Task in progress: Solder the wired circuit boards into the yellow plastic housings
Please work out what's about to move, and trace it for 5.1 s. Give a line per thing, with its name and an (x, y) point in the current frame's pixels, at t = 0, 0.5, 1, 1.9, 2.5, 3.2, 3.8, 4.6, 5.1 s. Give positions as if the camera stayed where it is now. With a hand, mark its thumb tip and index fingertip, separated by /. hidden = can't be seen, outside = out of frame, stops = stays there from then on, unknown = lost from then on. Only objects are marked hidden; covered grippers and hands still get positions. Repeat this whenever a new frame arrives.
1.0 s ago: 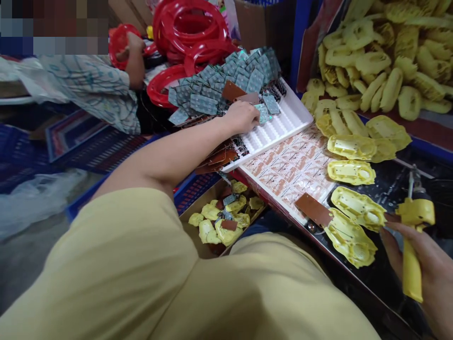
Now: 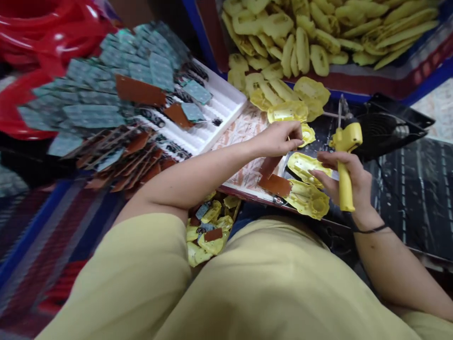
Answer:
yellow soldering gun: (346, 144) (347, 144) (401, 193) (365, 208) (353, 207) (348, 204) (364, 200) (369, 193) (371, 189)
wired circuit board: (269, 166) (275, 177) stops
left hand: (299, 143)/(296, 143) (306, 166)/(306, 166) (301, 167)/(304, 172) stops
right hand: (313, 171)/(322, 159) (317, 166)/(324, 160) (381, 214)/(423, 181) (365, 219)/(375, 222) (350, 219)/(361, 225) (340, 215)/(354, 219) (362, 208)/(376, 200) unknown

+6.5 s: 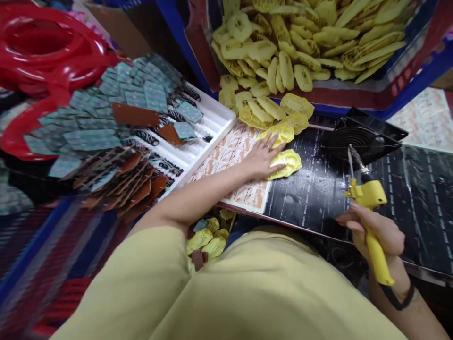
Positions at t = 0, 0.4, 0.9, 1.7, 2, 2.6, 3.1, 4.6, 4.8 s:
yellow soldering gun: (368, 198) (346, 187) (325, 187) (327, 187) (324, 189) (335, 159) (340, 181) hidden (329, 238)
yellow plastic housing: (285, 164) (304, 194) (302, 202) (291, 204) stops
yellow plastic housing: (277, 134) (304, 165) (285, 175) stops
yellow plastic housing: (295, 123) (295, 123) (290, 142) (287, 145) stops
wired circuit board: (190, 112) (190, 112) (190, 112) (193, 103) (190, 103) (266, 173) (295, 192) hidden hidden
left hand: (287, 165)/(286, 141) (310, 176)/(310, 154) (290, 158)/(299, 148) (197, 121)/(207, 113) (194, 117)/(192, 98) (297, 168)/(294, 154) (267, 165)/(269, 165) (281, 198)/(281, 201) (281, 198)/(281, 201)
right hand: (343, 218)/(340, 203) (313, 208)/(320, 196) (308, 213)/(310, 201) (305, 210)/(308, 196) (303, 211)/(304, 200) (301, 192)/(304, 177) (309, 196)/(316, 197) unknown

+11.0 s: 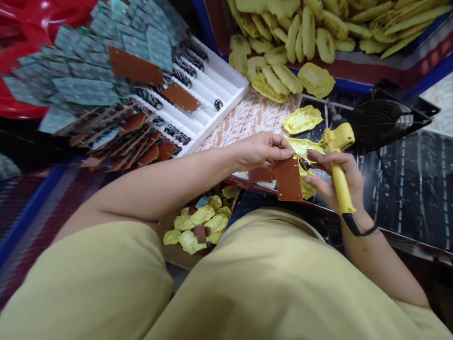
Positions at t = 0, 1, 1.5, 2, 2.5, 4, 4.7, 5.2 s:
yellow soldering gun: (338, 143) (350, 138) (362, 139) (374, 119) (342, 141) (350, 187) (359, 182) (347, 183)
yellow plastic housing: (304, 149) (304, 149) (304, 149) (304, 149) (312, 158) stops
wired circuit board: (288, 178) (279, 193) (277, 195) (275, 170) (270, 162) (271, 160) hidden hidden
left hand: (299, 162)/(289, 156) (301, 186)/(301, 179) (300, 188)/(294, 181) (308, 161)/(303, 161) (299, 153)/(303, 154) (299, 155)/(301, 158) (303, 153)/(305, 154) (301, 155)/(301, 158)
right hand: (300, 179)/(319, 163) (311, 172)/(335, 162) (307, 182)/(330, 171) (320, 159)/(333, 146) (316, 169)/(322, 156) (343, 200)/(352, 203) (353, 194)/(375, 179) (343, 193)/(355, 199)

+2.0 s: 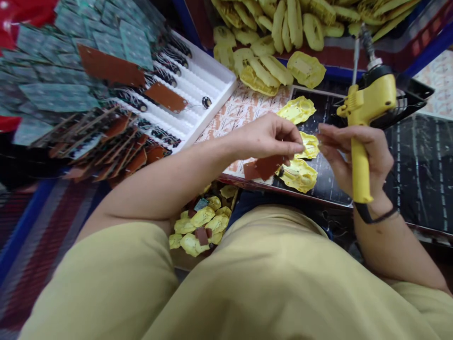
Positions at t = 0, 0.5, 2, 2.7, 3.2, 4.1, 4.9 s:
yellow soldering gun: (368, 104) (337, 131) (348, 177) (357, 171) (345, 173) (351, 174) (338, 152)
yellow plastic housing: (303, 145) (308, 150) (309, 153) (309, 153) (309, 153) (309, 153) (307, 149)
yellow plastic housing: (297, 110) (297, 110) (297, 110) (297, 110) (297, 110) (297, 110) (309, 118)
wired circuit board: (270, 165) (265, 158) (265, 156) hidden hidden (269, 151) (273, 146)
left hand: (303, 153)/(298, 154) (294, 146)/(299, 147) (294, 149)/(297, 151) (299, 146)/(301, 147) (296, 148)/(297, 151) (296, 150)/(298, 151) (292, 122)/(296, 117)
right hand: (315, 151)/(328, 136) (312, 161)/(317, 147) (342, 191)/(351, 193) (351, 184)/(373, 167) (341, 184)/(354, 189) (350, 185)/(360, 188) (324, 171)/(322, 167)

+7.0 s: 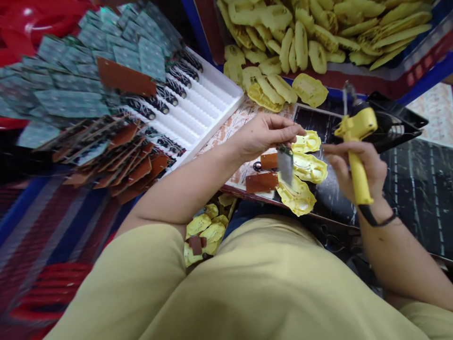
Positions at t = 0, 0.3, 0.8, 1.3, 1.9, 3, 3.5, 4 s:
yellow soldering gun: (356, 129) (315, 115) (362, 142) (387, 174) (346, 181) (362, 178) (364, 179) (357, 177)
yellow plastic housing: (304, 142) (298, 142) (321, 154) stops
wired circuit board: (285, 167) (264, 152) (283, 151) (283, 151) (286, 151) stops
left hand: (307, 130)/(299, 137) (289, 140)/(289, 139) (301, 146)/(303, 148) (307, 150)/(308, 151) (308, 152)/(309, 152) (307, 151)/(310, 152) (313, 147)/(315, 147) (310, 150)/(312, 151)
right hand: (321, 159)/(326, 150) (302, 139)/(304, 132) (335, 165)/(334, 159) (378, 193)/(408, 169) (342, 193)/(348, 194) (353, 193)/(384, 172) (360, 192)/(383, 175) (352, 189)/(359, 191)

